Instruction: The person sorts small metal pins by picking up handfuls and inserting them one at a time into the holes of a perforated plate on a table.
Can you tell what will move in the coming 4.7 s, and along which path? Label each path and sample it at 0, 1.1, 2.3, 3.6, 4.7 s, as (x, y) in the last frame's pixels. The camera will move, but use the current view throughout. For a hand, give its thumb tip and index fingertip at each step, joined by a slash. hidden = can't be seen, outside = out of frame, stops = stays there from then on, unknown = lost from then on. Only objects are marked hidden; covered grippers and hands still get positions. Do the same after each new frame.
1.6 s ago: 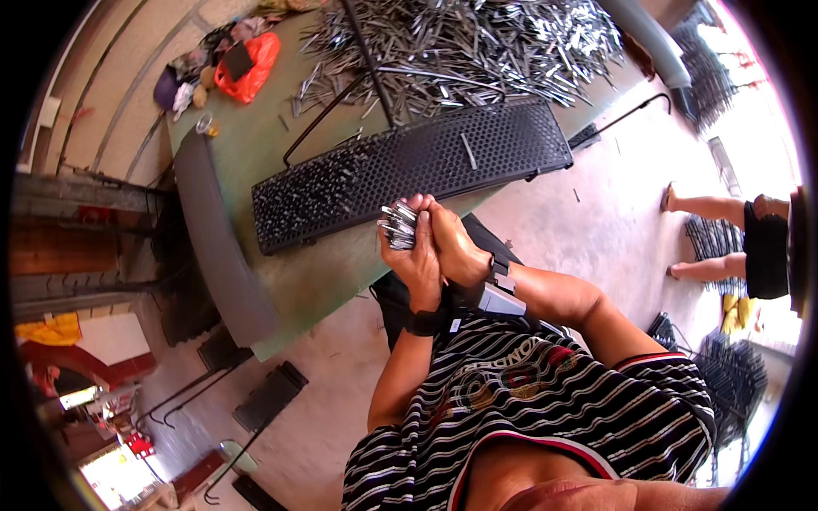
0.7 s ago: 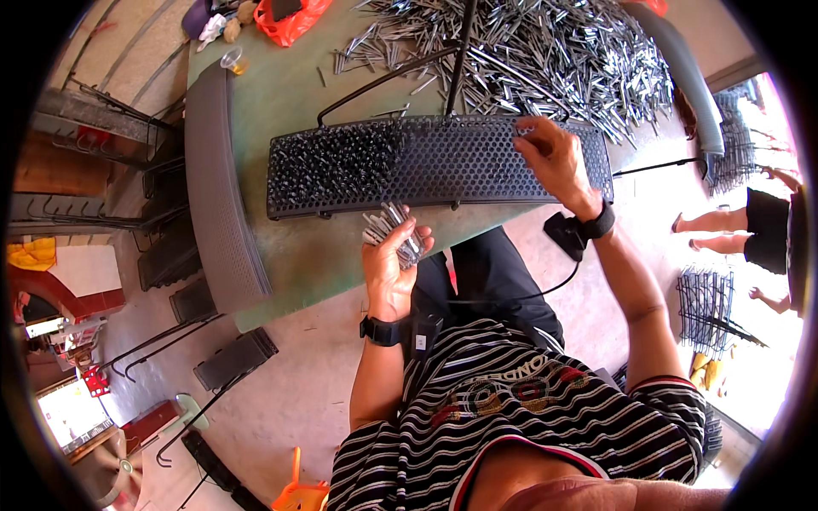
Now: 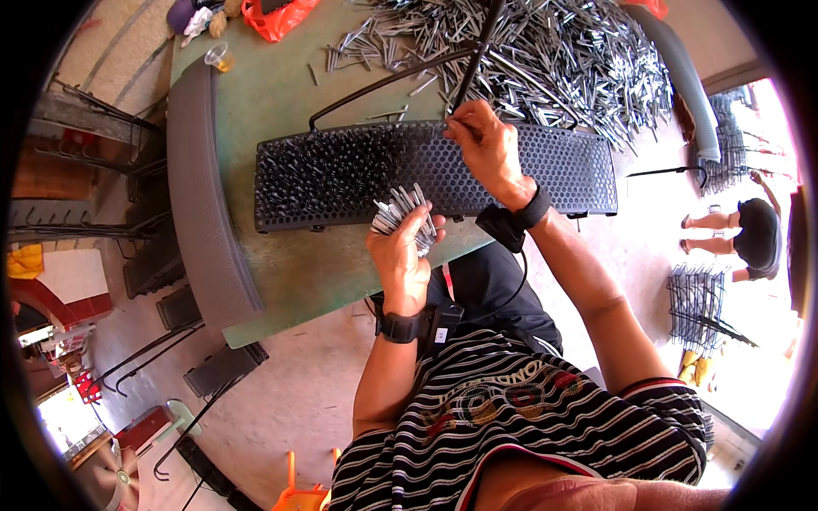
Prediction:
left hand: (423, 207)/(420, 204) (421, 214)/(413, 207) (425, 215)/(415, 205) (425, 209)/(419, 206) (441, 210)/(435, 204)
right hand: (456, 124)/(459, 117) (437, 131)/(439, 121) (425, 140)/(429, 134) (444, 124)/(449, 117) (460, 125)/(463, 121)

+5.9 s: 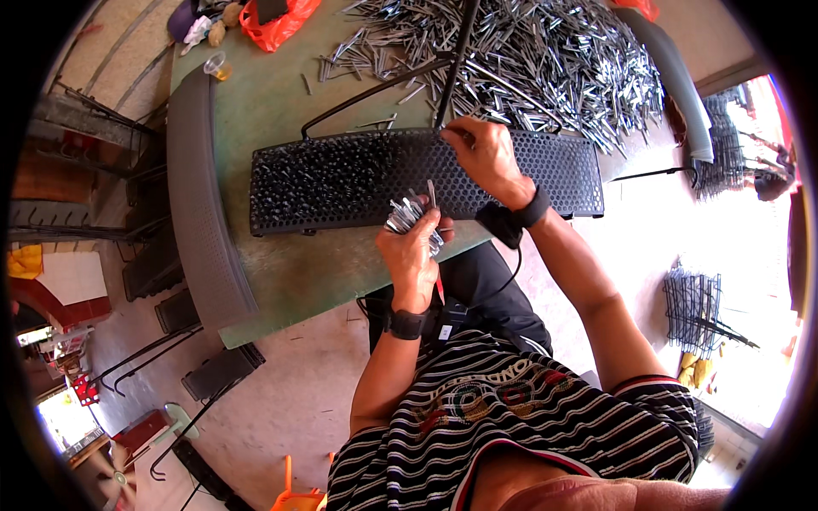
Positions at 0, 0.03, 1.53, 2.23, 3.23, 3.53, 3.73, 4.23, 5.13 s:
bundle of metal pins: (413, 217) (412, 218) (414, 218) (413, 219) (394, 227) (395, 209) (388, 221) (382, 240) (385, 231)
left hand: (436, 208)/(428, 200) (437, 208)/(428, 200) (436, 215)/(430, 201) (438, 213)/(428, 203) (406, 213)/(396, 196) (427, 198)/(419, 192) (414, 214)/(415, 208) (406, 241)/(397, 226) (408, 227)/(401, 222)
right hand: (444, 143)/(449, 141) (439, 153)/(445, 152) (472, 120)/(478, 114) (451, 157)/(456, 150) (453, 162)/(446, 171) (425, 195)/(391, 194) (406, 216)/(385, 205) (416, 220)/(418, 215) (445, 134)/(448, 129)

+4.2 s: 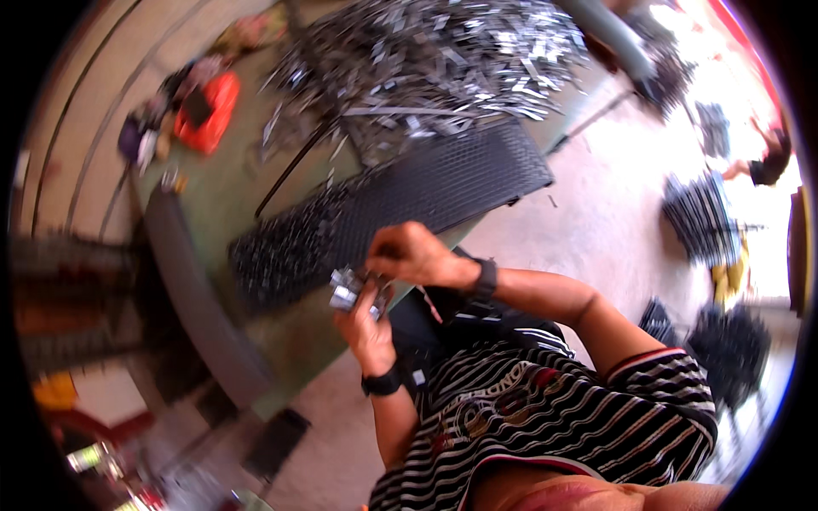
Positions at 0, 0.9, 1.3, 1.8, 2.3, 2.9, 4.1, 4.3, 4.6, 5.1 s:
left hand: (375, 284)/(363, 274) (369, 272)/(362, 270) (378, 268)/(371, 262) (371, 271)/(365, 269) (370, 269)/(364, 264) (365, 275)/(358, 269) (368, 276)/(362, 273) (370, 273)/(363, 270) (371, 274)/(363, 267) (367, 278)/(360, 274)
right hand: (373, 264)/(375, 259) (371, 176)/(372, 171) (367, 227)/(369, 225) (367, 180)/(370, 172) (364, 243)/(373, 236) (357, 194)/(358, 188) (359, 201)/(357, 198) (359, 245)/(361, 239) (354, 207)/(354, 198) (346, 210)/(343, 205)

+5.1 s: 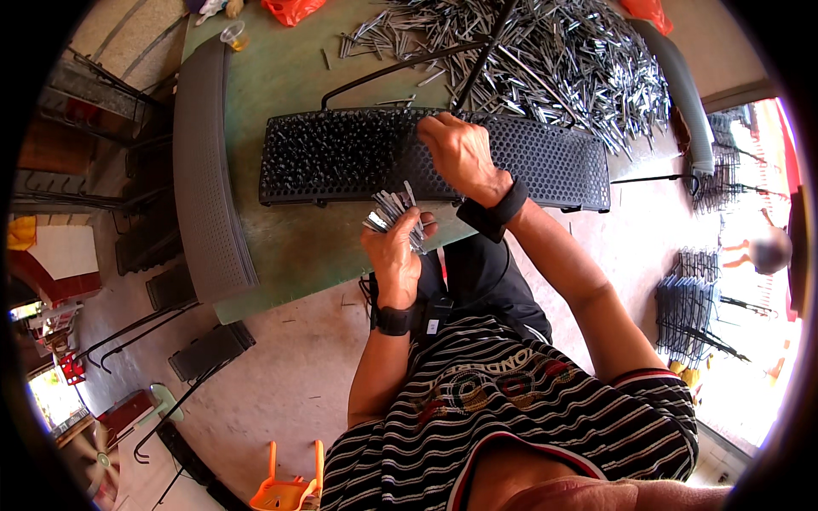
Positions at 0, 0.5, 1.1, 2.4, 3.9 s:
right hand: (428, 134)/(428, 128) (436, 143)/(437, 137) (424, 146)/(424, 140) (423, 167)/(424, 161) (422, 150)/(420, 140)

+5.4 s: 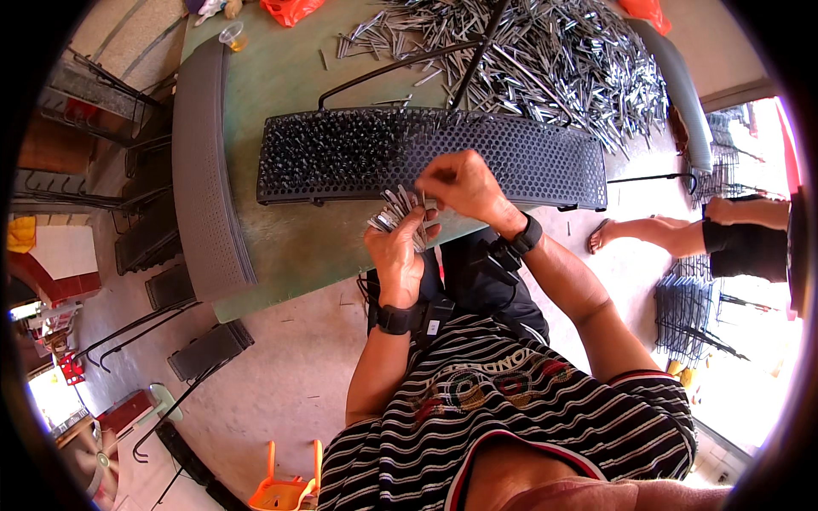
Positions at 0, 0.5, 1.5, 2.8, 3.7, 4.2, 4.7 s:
right hand: (424, 179)/(425, 178) (451, 124)/(454, 118) (436, 165)/(436, 173) (421, 177)/(424, 173) (419, 178)/(422, 175) (432, 142)/(432, 137) (432, 158)/(433, 152)

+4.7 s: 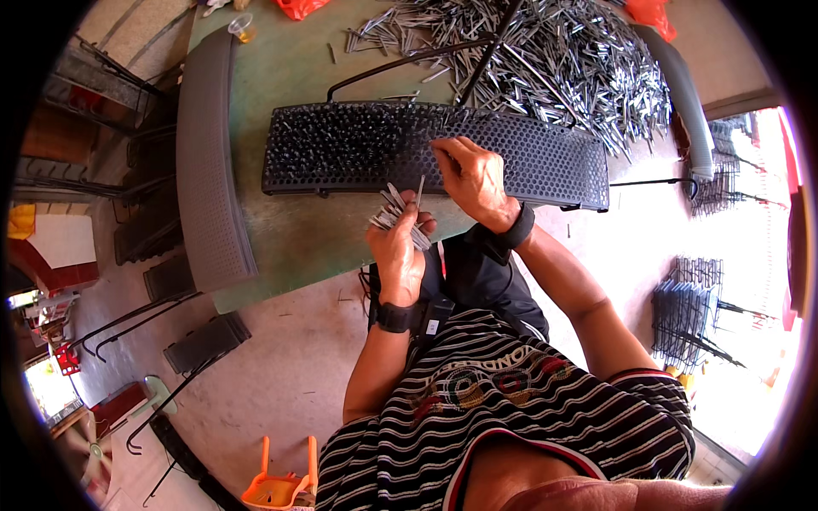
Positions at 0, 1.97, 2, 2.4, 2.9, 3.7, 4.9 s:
right hand: (437, 153)/(438, 148) (422, 155)/(421, 152) (423, 152)/(422, 145) (409, 160)/(410, 153) (419, 155)/(421, 148) (413, 179)/(415, 179) (425, 164)/(427, 163)

